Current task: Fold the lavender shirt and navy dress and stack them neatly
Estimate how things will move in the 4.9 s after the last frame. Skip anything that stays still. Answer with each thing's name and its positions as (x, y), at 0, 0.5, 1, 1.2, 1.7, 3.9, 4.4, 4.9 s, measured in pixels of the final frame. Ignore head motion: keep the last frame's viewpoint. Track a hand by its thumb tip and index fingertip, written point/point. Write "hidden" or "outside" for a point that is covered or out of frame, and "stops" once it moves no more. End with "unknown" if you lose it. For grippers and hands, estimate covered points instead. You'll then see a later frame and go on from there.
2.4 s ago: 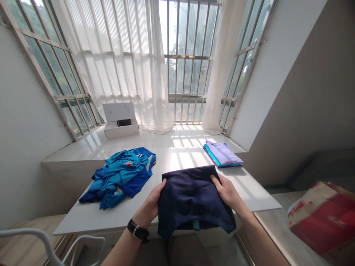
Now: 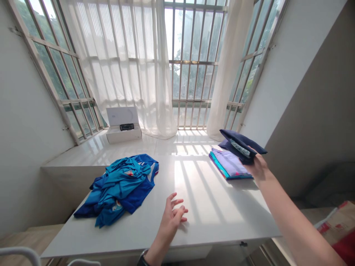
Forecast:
navy dress: (242, 145) (234, 159) (231, 158) (230, 157) (233, 161) stops
teal marathon T-shirt: (122, 182) (122, 182) (122, 182) (122, 182) (122, 182) (177, 193) (175, 197) (179, 205)
left hand: (185, 204)/(177, 194) (186, 207)/(180, 198) (188, 209)/(183, 201) (189, 211)/(185, 203) (171, 205)/(175, 197) (158, 162)/(158, 157) (172, 185)/(175, 186) (162, 188)/(158, 184)
right hand: (244, 147)/(240, 149) (243, 159)/(247, 155) unknown

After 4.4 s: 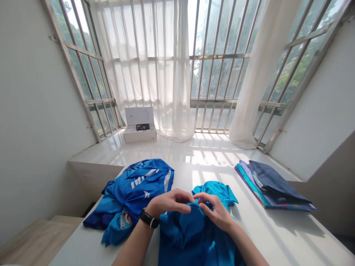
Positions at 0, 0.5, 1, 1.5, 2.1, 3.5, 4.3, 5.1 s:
teal marathon T-shirt: (197, 229) (199, 233) (200, 230) (201, 227) (202, 234) (203, 234) (202, 238) (205, 242)
left hand: (194, 214)/(196, 212) (178, 205)/(173, 200) (178, 191)/(171, 188) (178, 187)/(180, 183) (184, 202)/(184, 197) (178, 177)/(176, 175) unknown
right hand: (197, 204)/(191, 198) (203, 197)/(209, 196) (215, 187)/(214, 182) (226, 183)/(222, 175) (230, 181)/(231, 175) (222, 180)/(222, 180) (221, 180)/(226, 192) (208, 191)/(206, 194)

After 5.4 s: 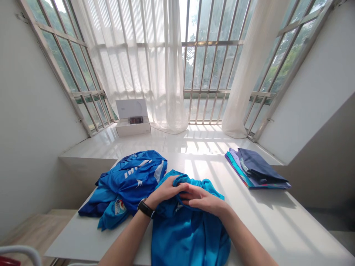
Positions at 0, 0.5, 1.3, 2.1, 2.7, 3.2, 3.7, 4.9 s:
teal marathon T-shirt: (191, 222) (188, 215) (184, 221) outside (207, 264) outside outside (194, 210)
left hand: (190, 184)/(184, 191) (171, 164)/(173, 167) (171, 178)/(171, 175) (139, 239)/(138, 218) (121, 143)/(116, 158) (117, 226)/(110, 220) (117, 205)/(122, 204) (189, 196)/(185, 180)
right hand: (189, 204)/(178, 187) (200, 171)/(199, 172) (196, 178)/(199, 181) outside/(316, 240) (323, 141)/(304, 119) outside/(332, 116) unknown

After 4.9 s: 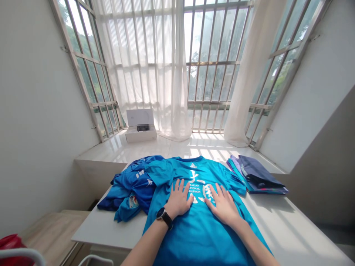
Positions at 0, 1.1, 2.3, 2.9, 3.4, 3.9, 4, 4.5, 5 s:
teal marathon T-shirt: (198, 211) (197, 215) (193, 202) (193, 206) (193, 208) (194, 208) (195, 208) (189, 206) (192, 202)
left hand: (193, 197)/(189, 183) (193, 207)/(187, 196) (172, 170)/(170, 160) (156, 164)/(151, 167) (161, 170)/(156, 174) (160, 165)/(154, 162) (160, 165)/(156, 159) (162, 160)/(166, 157) (188, 169)/(185, 166)
right hand: (205, 199)/(210, 186) (206, 207)/(208, 199) (202, 177)/(204, 170) (202, 178)/(204, 171) (202, 178)/(204, 172) (202, 179)/(203, 172) (201, 180)/(201, 174) (202, 177)/(199, 175) (207, 178)/(209, 171)

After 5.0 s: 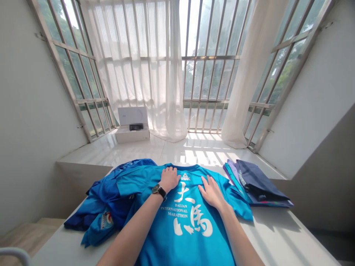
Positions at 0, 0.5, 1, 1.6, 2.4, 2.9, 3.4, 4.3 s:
teal marathon T-shirt: (181, 216) (182, 213) (182, 213) (182, 213) (182, 213) (182, 213) (185, 224) (185, 227)
left hand: (179, 175)/(176, 171) (182, 174)/(177, 167) (185, 177)/(182, 169) (184, 177)/(181, 168) (182, 177)/(177, 167) (187, 175)/(185, 168) (187, 179)/(184, 170) (184, 182)/(180, 172)
right hand: (200, 186)/(202, 177) (199, 184)/(197, 176) (194, 176)/(194, 173) (190, 177)/(194, 168) (189, 175)/(196, 168) (196, 165)/(198, 160) (251, 190)/(251, 187) (230, 173)/(230, 174)

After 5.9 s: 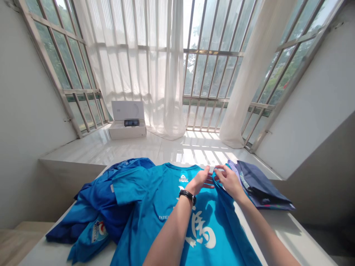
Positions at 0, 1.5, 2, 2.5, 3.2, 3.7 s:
teal marathon T-shirt: (180, 216) (178, 220) (178, 219) (179, 218) (178, 227) (173, 232)
right hand: (214, 169)/(214, 169) (221, 196)/(217, 194) (220, 200)/(214, 194) (222, 198)/(220, 198) (218, 198)/(215, 200) outside

